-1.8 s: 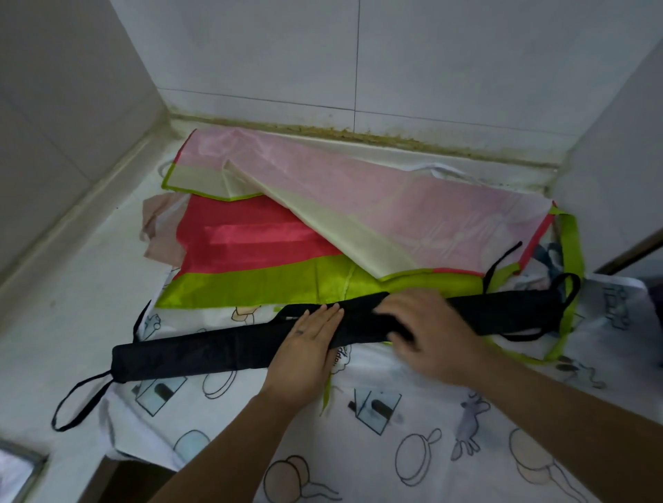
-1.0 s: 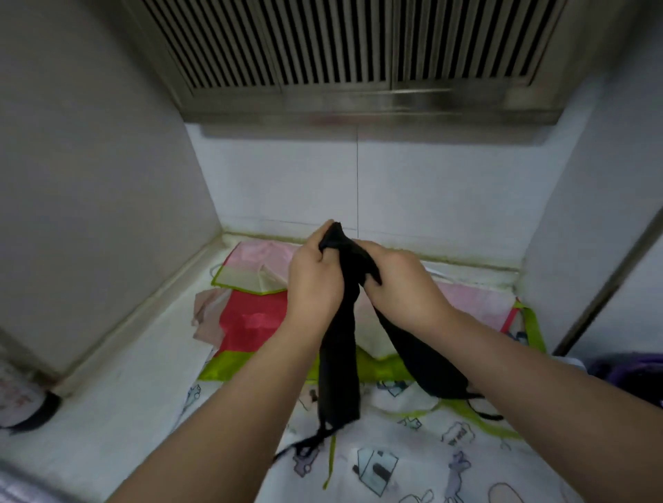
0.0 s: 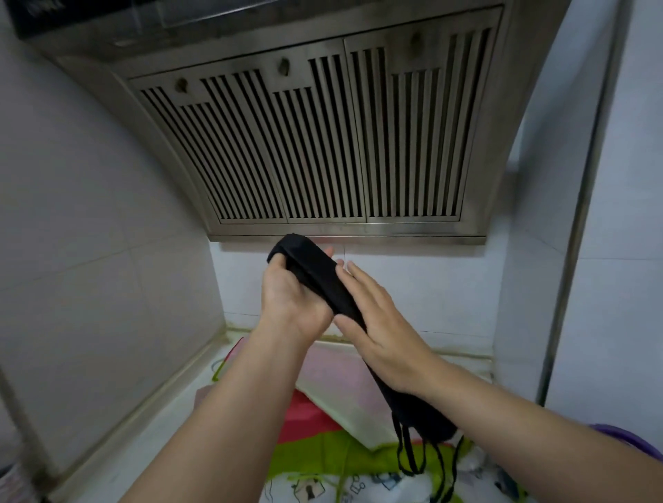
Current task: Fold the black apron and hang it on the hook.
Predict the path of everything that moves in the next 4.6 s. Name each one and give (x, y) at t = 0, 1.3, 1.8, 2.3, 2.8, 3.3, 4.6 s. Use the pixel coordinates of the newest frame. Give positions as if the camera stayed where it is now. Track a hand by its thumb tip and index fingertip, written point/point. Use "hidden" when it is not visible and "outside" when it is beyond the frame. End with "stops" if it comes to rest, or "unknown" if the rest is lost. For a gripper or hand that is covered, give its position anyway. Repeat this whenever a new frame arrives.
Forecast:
black apron: (342, 301) (332, 340) (345, 334) (354, 346) (317, 356) (291, 368) (341, 336)
left hand: (292, 243)/(328, 246) (310, 303)/(327, 292) unknown
right hand: (330, 313)/(335, 261) (378, 328)/(383, 321) (367, 299)/(362, 287) (353, 290)/(349, 291) (370, 280)/(358, 286) (421, 249)/(421, 271) (338, 321)/(363, 325)

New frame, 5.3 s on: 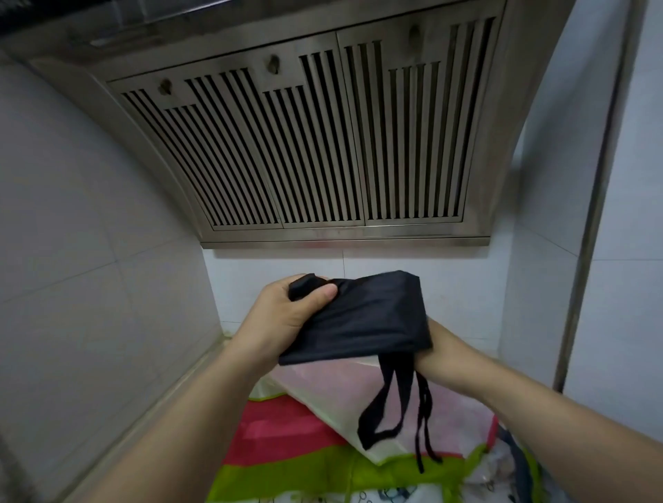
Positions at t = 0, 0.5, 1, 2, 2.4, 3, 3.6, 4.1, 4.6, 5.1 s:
black apron: (360, 319) (339, 298) (335, 311) (361, 299) (373, 294) (356, 312) (412, 382) (369, 327) (357, 313) (367, 329)
left hand: (332, 285)/(338, 291) (304, 288)/(307, 292) (308, 291)/(302, 293) unknown
right hand: (387, 342)/(382, 350) (365, 317)/(349, 338) (354, 330)/(377, 347) unknown

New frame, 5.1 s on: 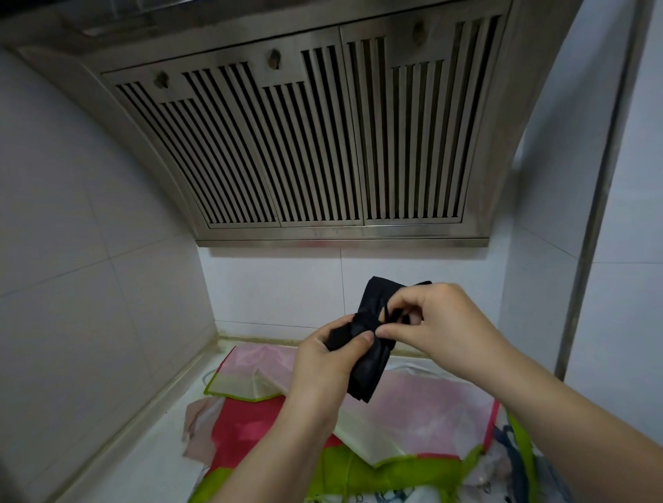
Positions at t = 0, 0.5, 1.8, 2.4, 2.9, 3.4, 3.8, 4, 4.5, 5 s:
black apron: (369, 330) (372, 312) (363, 280) (361, 276) (348, 272) (343, 284) (355, 297) (354, 295) (359, 305) (361, 305)
left hand: (372, 334)/(370, 317) (372, 312)/(361, 296) (368, 286)/(358, 264) (368, 283)/(354, 260) (352, 278)/(339, 256) (351, 285)/(338, 265) (353, 307)/(343, 284) (352, 302)/(340, 279) (355, 296)/(368, 286) (356, 294)/(366, 287)
right hand: (370, 329)/(378, 322) (378, 294)/(391, 298) (371, 257)/(374, 258) (371, 253)/(375, 245) (355, 271)/(349, 247) (360, 269)/(346, 266) (365, 301)/(360, 315) (367, 290)/(353, 300) (374, 288)/(350, 292) (367, 305)/(366, 306)

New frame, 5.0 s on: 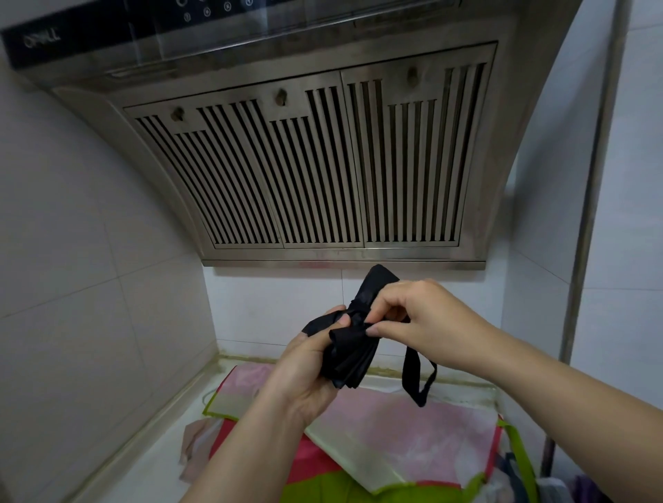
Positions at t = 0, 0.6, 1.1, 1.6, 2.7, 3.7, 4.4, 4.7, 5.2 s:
black apron: (356, 328) (364, 314) (369, 345) (360, 343) (373, 315) (534, 215) outside outside outside
left hand: (352, 317)/(361, 310) (373, 321)/(360, 299) (313, 301)/(384, 332) (374, 329)/(384, 333) (391, 303)/(402, 301) (510, 181)/(518, 201) outside outside outside
right hand: (363, 328)/(361, 328) (388, 322)/(381, 324) (388, 324)/(383, 323) (391, 348)/(389, 343) (415, 294)/(416, 251) outside outside outside outside

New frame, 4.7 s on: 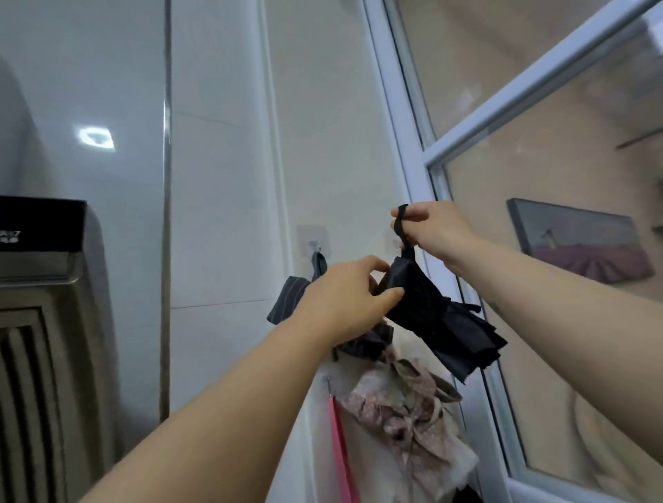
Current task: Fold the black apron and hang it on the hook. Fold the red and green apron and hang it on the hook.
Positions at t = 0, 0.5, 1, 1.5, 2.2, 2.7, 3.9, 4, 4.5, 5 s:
black apron: (440, 316) (426, 310) (427, 331) (417, 340) hidden hidden hidden hidden hidden hidden
left hand: (403, 283)/(393, 262) (360, 299)/(358, 289) (360, 299)/(358, 292) (285, 357)/(293, 331) unknown
right hand: (399, 222)/(390, 214) (417, 247)/(408, 249) (401, 265)/(402, 242) (294, 311)/(283, 311) unknown

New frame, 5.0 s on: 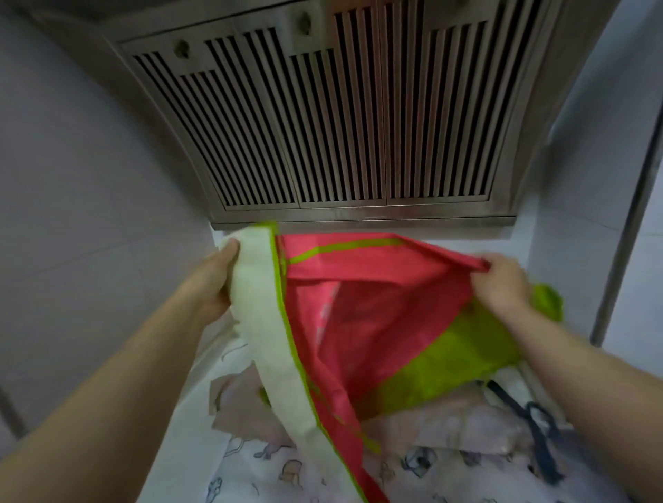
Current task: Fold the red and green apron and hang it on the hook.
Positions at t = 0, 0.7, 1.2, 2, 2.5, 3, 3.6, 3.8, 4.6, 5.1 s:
red and green apron: (363, 327) (367, 434) (377, 448) (342, 311) (322, 190) (335, 386) (351, 360) (353, 320) (320, 309) (367, 482)
left hand: (235, 236)/(252, 244) (264, 447)/(243, 434) (266, 500)/(208, 487) (205, 280)/(214, 297) (100, 129)/(90, 69) (168, 337)/(179, 336) (199, 287)/(201, 279) (197, 224)/(197, 217) (214, 392)/(218, 389) outside
right hand: (469, 272)/(462, 263) (426, 374)/(416, 381) (436, 442)/(472, 415) (444, 220)/(453, 180) (528, 41)/(522, 24) (440, 269)/(437, 266) (471, 252)/(456, 244) (434, 161)/(415, 155) (436, 349)/(425, 349) (457, 491)/(476, 479)

